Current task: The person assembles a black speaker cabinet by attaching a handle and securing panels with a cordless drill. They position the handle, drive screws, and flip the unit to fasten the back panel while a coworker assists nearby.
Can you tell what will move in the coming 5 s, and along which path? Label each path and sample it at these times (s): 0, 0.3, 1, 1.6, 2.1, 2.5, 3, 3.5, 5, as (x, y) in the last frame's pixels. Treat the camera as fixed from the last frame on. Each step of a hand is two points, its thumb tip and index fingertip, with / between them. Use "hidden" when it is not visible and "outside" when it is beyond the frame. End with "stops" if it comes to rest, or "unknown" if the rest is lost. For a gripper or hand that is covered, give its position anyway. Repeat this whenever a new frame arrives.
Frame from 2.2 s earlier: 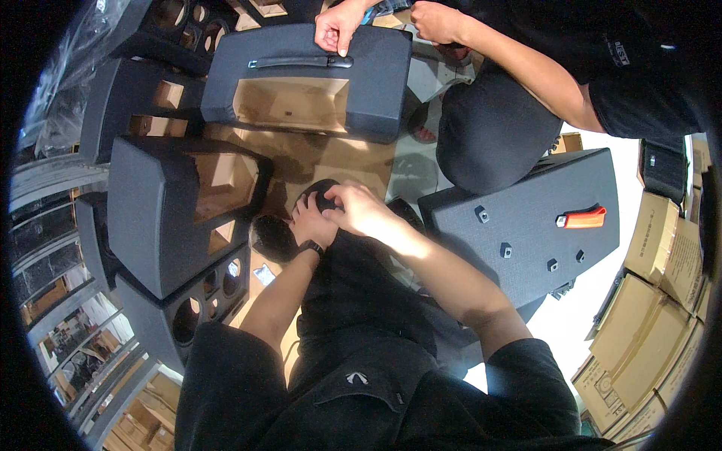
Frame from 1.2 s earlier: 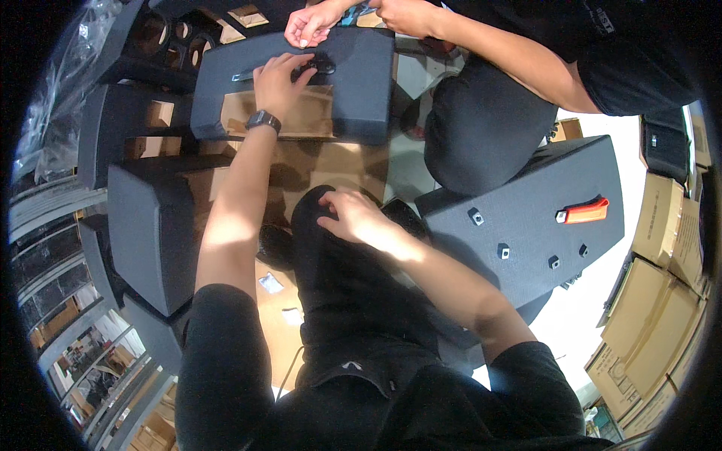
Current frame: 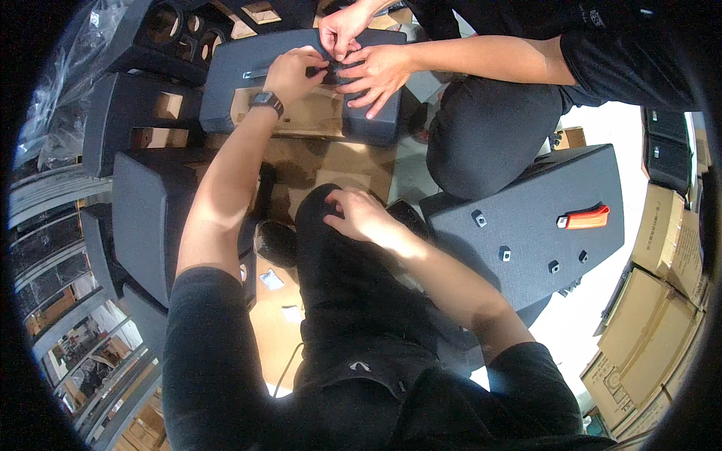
left hand: (323, 72)/(324, 65) (319, 76)/(322, 66) (350, 244)/(345, 227) (354, 242)/(344, 219) stops

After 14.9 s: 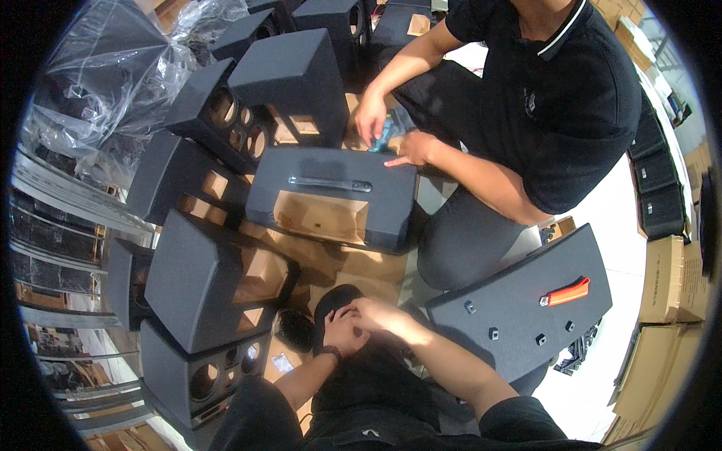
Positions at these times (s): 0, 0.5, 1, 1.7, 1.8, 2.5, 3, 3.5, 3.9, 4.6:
left hand: (367, 333)/(363, 319) (332, 213)/(332, 198) (358, 189)/(360, 178) (359, 189)/(361, 180) (359, 190)/(361, 181) (364, 188)/(365, 182) (366, 187)/(366, 182) (367, 187)/(370, 178) (356, 180)/(361, 173) (469, 283)/(460, 268)
right hand: (353, 319)/(351, 311) (344, 311)/(347, 296) (345, 316)/(349, 302) (346, 322)/(349, 307) (346, 323)/(349, 307) (349, 315)/(353, 299) (349, 315)/(353, 299) (350, 316)/(354, 301) (338, 310)/(343, 306) (342, 383)/(346, 370)

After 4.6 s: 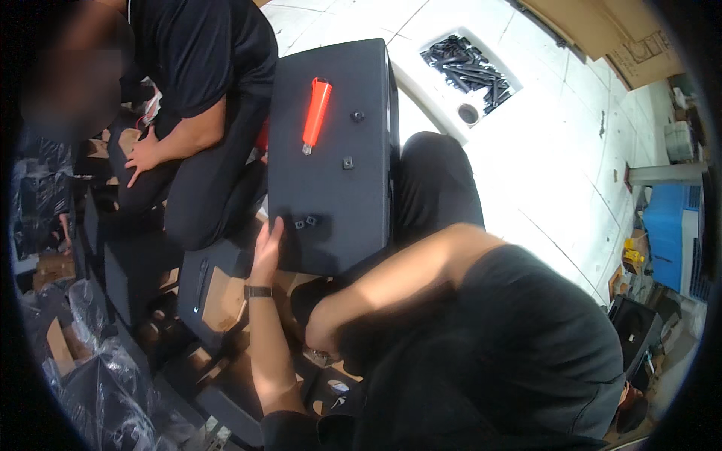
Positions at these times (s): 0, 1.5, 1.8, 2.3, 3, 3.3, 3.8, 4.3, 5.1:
black speaker cabinet with round cutouts: (332, 158) (348, 147) (336, 158) (334, 164) (334, 161) (332, 165) (328, 160) (346, 165) (387, 136)
orange utility knife: (316, 114) (436, 94) stops
small black handle end cap: (358, 116) (358, 116) (358, 116) (339, 88) (300, 114) (297, 121) (336, 59) hidden hidden
small black handle end cap: (299, 223) hidden hidden (310, 221) (314, 223) (316, 224) (311, 228) (336, 209) (336, 209)
left hand: (280, 218)/(279, 212) (317, 205)/(307, 185) (323, 205)/(292, 184) (319, 219)/(302, 208) (334, 208)/(298, 194) (328, 212)/(303, 204) (321, 210)/(307, 208) (307, 237)/(275, 245) (305, 229)/(292, 227)
right hand: (338, 355)/(336, 343) (437, 92)/(442, 83) (379, 99)/(368, 78) (344, 88)/(337, 86) (314, 98)/(304, 102) (314, 105)/(304, 111) (335, 61)/(330, 53) (364, 46)/(361, 37) (411, 29)/(398, 13)

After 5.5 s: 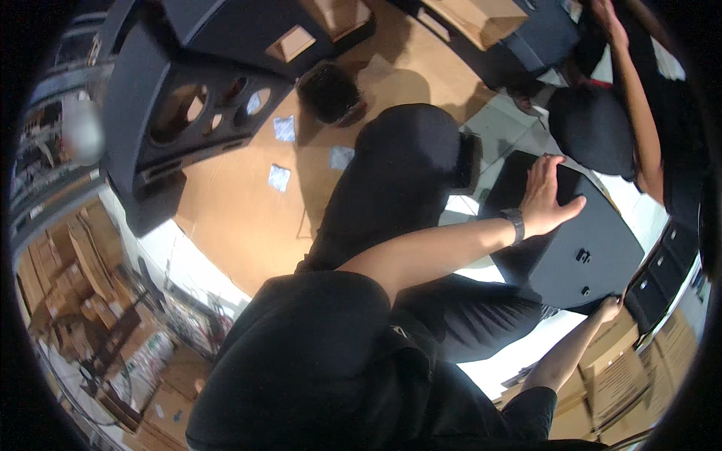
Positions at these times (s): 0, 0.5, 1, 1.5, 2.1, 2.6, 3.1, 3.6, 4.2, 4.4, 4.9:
black speaker cabinet with round cutouts: (570, 239) (575, 240) (572, 235) (550, 218) (540, 229) (553, 245) (575, 241) (557, 226) (566, 222) stops
left hand: (578, 201)/(560, 158) (580, 195)/(563, 158) (582, 232)/(596, 208) (528, 258)/(578, 195) (536, 274)/(576, 207) (537, 272)/(576, 213) (548, 273)/(551, 199) (464, 332)/(448, 298) (429, 450)/(408, 427) outside/(406, 441) outside
right hand: (616, 298)/(621, 295) (614, 288)/(614, 291) (609, 283)/(610, 292) (605, 278)/(603, 289) (600, 279)/(599, 291) (603, 281)/(598, 293) (596, 283)/(607, 285) (589, 273)/(605, 276) (590, 347)/(603, 328) (584, 367)/(586, 353) (589, 390)/(595, 356)

